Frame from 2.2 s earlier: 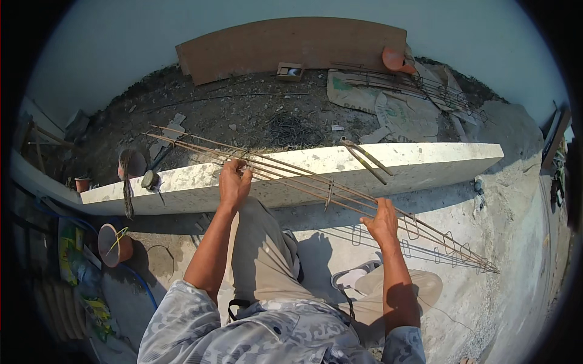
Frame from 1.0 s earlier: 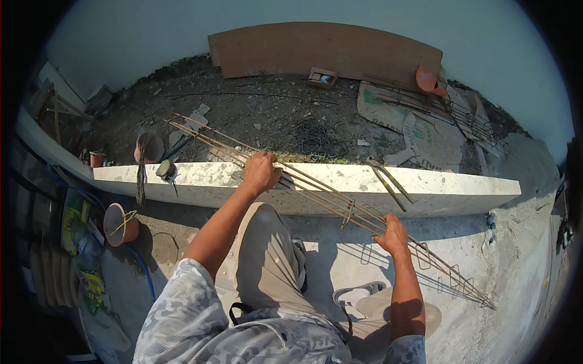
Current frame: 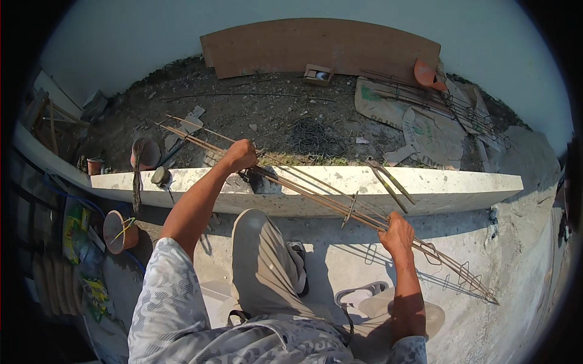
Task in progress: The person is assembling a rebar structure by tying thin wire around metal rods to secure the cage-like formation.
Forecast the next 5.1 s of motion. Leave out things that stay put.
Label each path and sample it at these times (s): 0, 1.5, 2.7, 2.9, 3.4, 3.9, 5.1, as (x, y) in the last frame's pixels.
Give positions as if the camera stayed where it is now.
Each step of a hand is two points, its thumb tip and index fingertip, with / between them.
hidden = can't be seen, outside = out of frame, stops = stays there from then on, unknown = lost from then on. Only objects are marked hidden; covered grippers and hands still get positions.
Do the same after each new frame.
long rebar cage with stirrups: (333, 203) (352, 207) (353, 210) (352, 210) (354, 211) (356, 213) (349, 208)
left hand: (255, 160)/(251, 160) (268, 165)/(264, 168) (341, 219)/(336, 211) (357, 229)/(353, 220) (355, 224)/(352, 216) (353, 223)/(350, 218) (351, 218)/(346, 214)
right hand: (381, 232)/(390, 220) (399, 238)/(408, 228) (388, 236)/(398, 225) (385, 234)/(395, 223) (385, 234)/(395, 223) (382, 230)/(396, 223) (347, 227)/(349, 223)

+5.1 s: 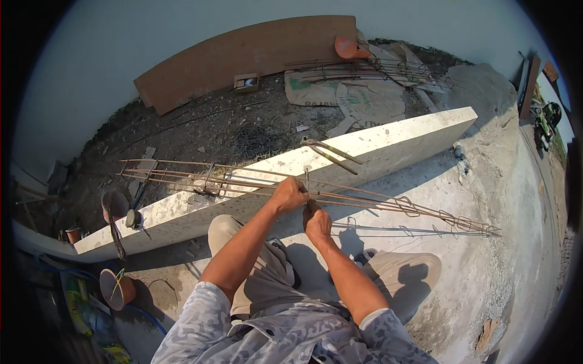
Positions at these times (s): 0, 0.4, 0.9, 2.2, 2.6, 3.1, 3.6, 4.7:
right hand: (308, 208)/(310, 203) (322, 215)/(317, 216) (303, 213)/(300, 213) (302, 212)/(300, 213) (319, 195)/(322, 195) (315, 195)/(320, 202) (318, 219)/(323, 201) (357, 293)/(365, 290)

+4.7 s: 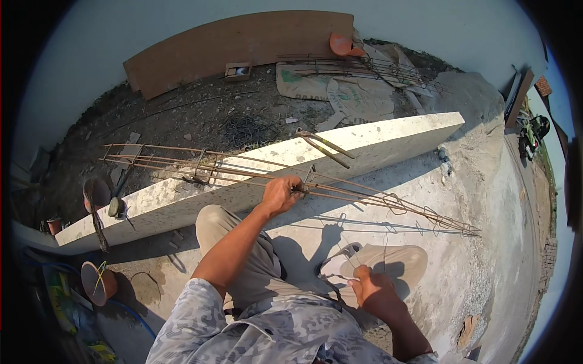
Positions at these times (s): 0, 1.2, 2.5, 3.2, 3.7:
long-handled steel pincers: (324, 147) (324, 147) (344, 165) (327, 197) (316, 224)
thin tie wire: (381, 264) (299, 196) (302, 191) stops
left hand: (301, 194)/(301, 188) (295, 198)/(297, 192) (298, 201)/(316, 170) (299, 199)/(311, 166) (299, 196)/(309, 167)
right hand: (352, 284)/(359, 281) (301, 201)/(303, 202) (342, 180)/(346, 184) (348, 209)/(346, 192) (315, 242)/(318, 246)

